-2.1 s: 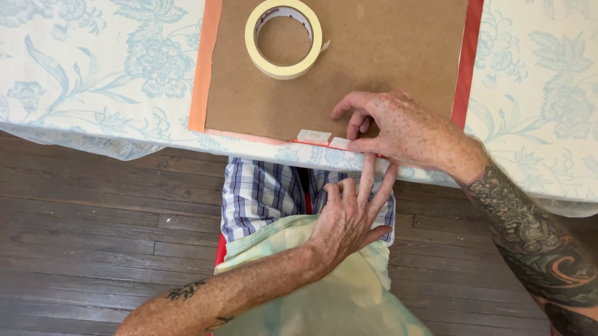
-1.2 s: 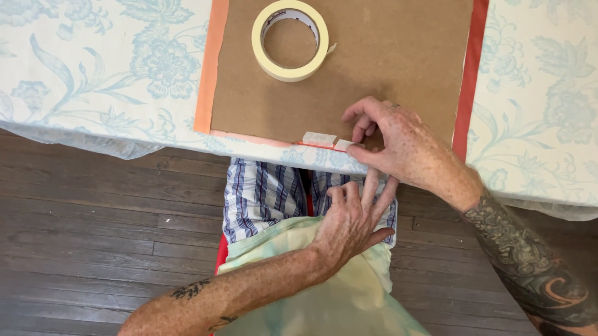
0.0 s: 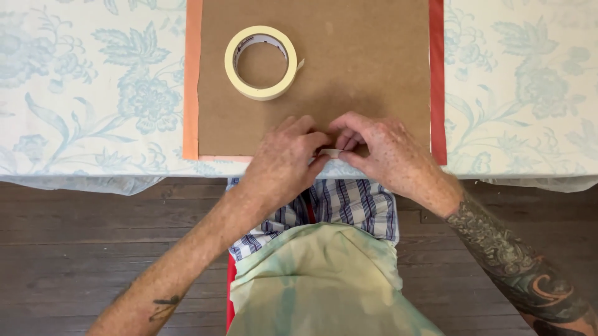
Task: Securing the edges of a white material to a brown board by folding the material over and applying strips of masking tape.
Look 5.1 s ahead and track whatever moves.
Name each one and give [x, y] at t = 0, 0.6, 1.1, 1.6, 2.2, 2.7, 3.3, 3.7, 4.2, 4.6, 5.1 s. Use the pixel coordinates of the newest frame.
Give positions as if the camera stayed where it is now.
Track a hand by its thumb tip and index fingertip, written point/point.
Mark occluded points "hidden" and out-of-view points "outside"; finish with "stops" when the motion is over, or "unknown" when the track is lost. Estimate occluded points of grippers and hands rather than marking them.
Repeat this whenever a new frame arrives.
left hand: [324, 158]/[326, 149] [313, 149]/[318, 152] [322, 152]/[319, 151] [325, 151]/[321, 152] [311, 155]/[315, 151] [319, 152]/[316, 144] [315, 155]/[315, 159] [323, 162]/[316, 151] [321, 151]/[318, 147] [321, 155]/[314, 150] [314, 154]/[315, 148]
right hand: [343, 160]/[331, 138] [347, 164]/[345, 157] [345, 162]/[346, 156] [343, 164]/[347, 156] [339, 165]/[346, 157] [341, 163]/[347, 157] [340, 165]/[341, 156] [338, 163]/[343, 154] [336, 159]/[344, 153] [337, 159]/[346, 153] [327, 157]/[349, 159]

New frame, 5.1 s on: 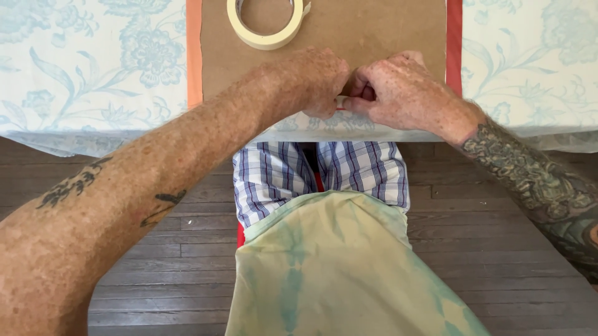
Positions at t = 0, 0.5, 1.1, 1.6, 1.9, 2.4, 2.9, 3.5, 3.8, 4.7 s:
roll of masking tape: [265, 14] [265, 14] [265, 14] [265, 14] [265, 14] [265, 14] [265, 14] [265, 14] [265, 14] [278, 7]
left hand: [324, 106]/[324, 101] [335, 104]/[332, 104] [327, 105]/[339, 96] [326, 113]/[319, 76] [329, 114]/[314, 72] [325, 75]/[334, 61] [226, 118]/[227, 110] [230, 95]/[229, 76] [261, 70]/[259, 27] [312, 37]/[319, 24]
right hand: [337, 108]/[361, 109] [341, 109]/[365, 110] [347, 113]/[355, 104] [348, 111]/[373, 97] [352, 110]/[374, 97] [361, 92]/[370, 90] [349, 102]/[371, 105] [342, 108]/[366, 114] [325, 41]/[318, 6] [356, 31]/[352, 1]

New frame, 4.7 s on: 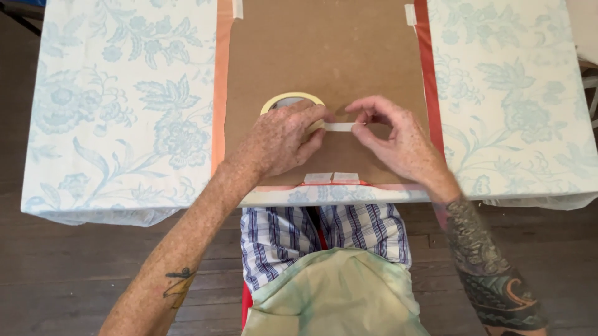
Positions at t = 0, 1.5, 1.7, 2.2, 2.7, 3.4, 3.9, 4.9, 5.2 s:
strip of masking tape: [339, 127] [342, 157] [336, 161] [329, 153] [236, 166] [235, 160] [298, 162] [278, 154] [307, 157]
left hand: [319, 133]/[325, 124] [227, 207]/[212, 177] [221, 188]/[216, 182] [203, 188]/[201, 184] [207, 187]/[208, 180] [205, 193]/[210, 188] [245, 198]/[243, 198] [276, 186]/[274, 183] [274, 182]/[272, 179]
right hand: [356, 132]/[351, 110] [332, 172]/[338, 148] [328, 178]/[333, 152] [326, 178]/[329, 141] [241, 189]/[225, 159] [252, 186]/[228, 155] [301, 186]/[293, 158] [287, 184]/[274, 148] [298, 175]/[301, 145]

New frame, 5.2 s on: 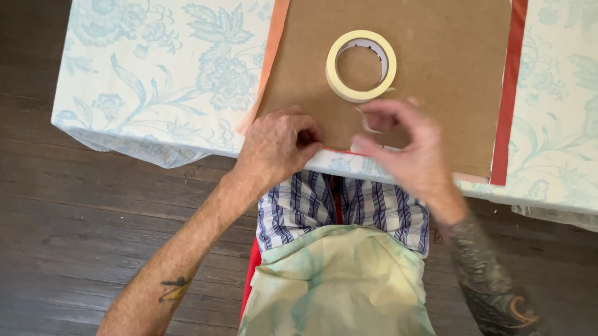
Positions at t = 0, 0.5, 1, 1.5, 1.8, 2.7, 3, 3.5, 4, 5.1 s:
strip of masking tape: [365, 122] [353, 147] [333, 158] [327, 153] [324, 149] [323, 152] [322, 149] [323, 145] [331, 144] [331, 147]
right hand: [350, 140]/[363, 108] [360, 151]/[362, 143] [335, 162]/[340, 132] [330, 157]/[333, 142] [333, 148]/[332, 137] [334, 153]/[329, 136] [336, 147]/[327, 132] [328, 146]/[324, 135] [322, 146]/[325, 141] [345, 146]/[346, 137]

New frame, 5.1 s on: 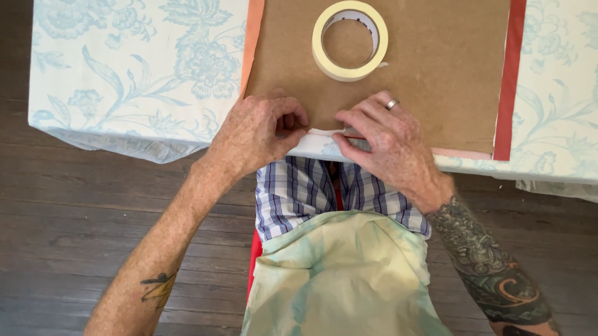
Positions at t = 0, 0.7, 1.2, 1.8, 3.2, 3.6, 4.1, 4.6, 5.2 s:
left hand: [300, 133]/[303, 124] [314, 134]/[315, 130] [312, 132]/[310, 133] [313, 133]/[311, 129] [320, 132]/[312, 134] [319, 135]/[312, 134] [317, 130]/[310, 129] [314, 132]/[308, 132] [314, 140]/[304, 122]
right hand: [339, 131]/[339, 121] [337, 132]/[336, 126] [341, 141]/[339, 136] [339, 132]/[341, 139] [331, 145]/[340, 137] [330, 143]/[343, 137] [329, 138]/[343, 133] [328, 138]/[340, 136] [332, 140]/[345, 136]

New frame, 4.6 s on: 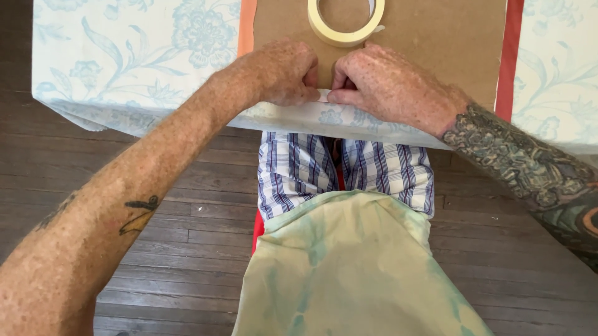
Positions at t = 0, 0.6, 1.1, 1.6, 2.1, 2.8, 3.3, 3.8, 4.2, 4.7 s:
left hand: [313, 96]/[307, 97] [314, 105]/[303, 88] [315, 108]/[291, 95] [330, 111]/[296, 91] [313, 100]/[277, 87] [297, 98]/[274, 82] [297, 95]/[274, 85] [287, 68]/[280, 74] [289, 68]/[280, 78] [289, 69]/[273, 70]
right hand: [327, 101]/[340, 99] [332, 103]/[345, 99] [331, 108]/[352, 95] [335, 98]/[347, 85] [337, 101]/[348, 89] [314, 91]/[324, 103] [323, 100]/[335, 105] [304, 95]/[311, 98] [319, 94]/[327, 99] [320, 95]/[335, 107]

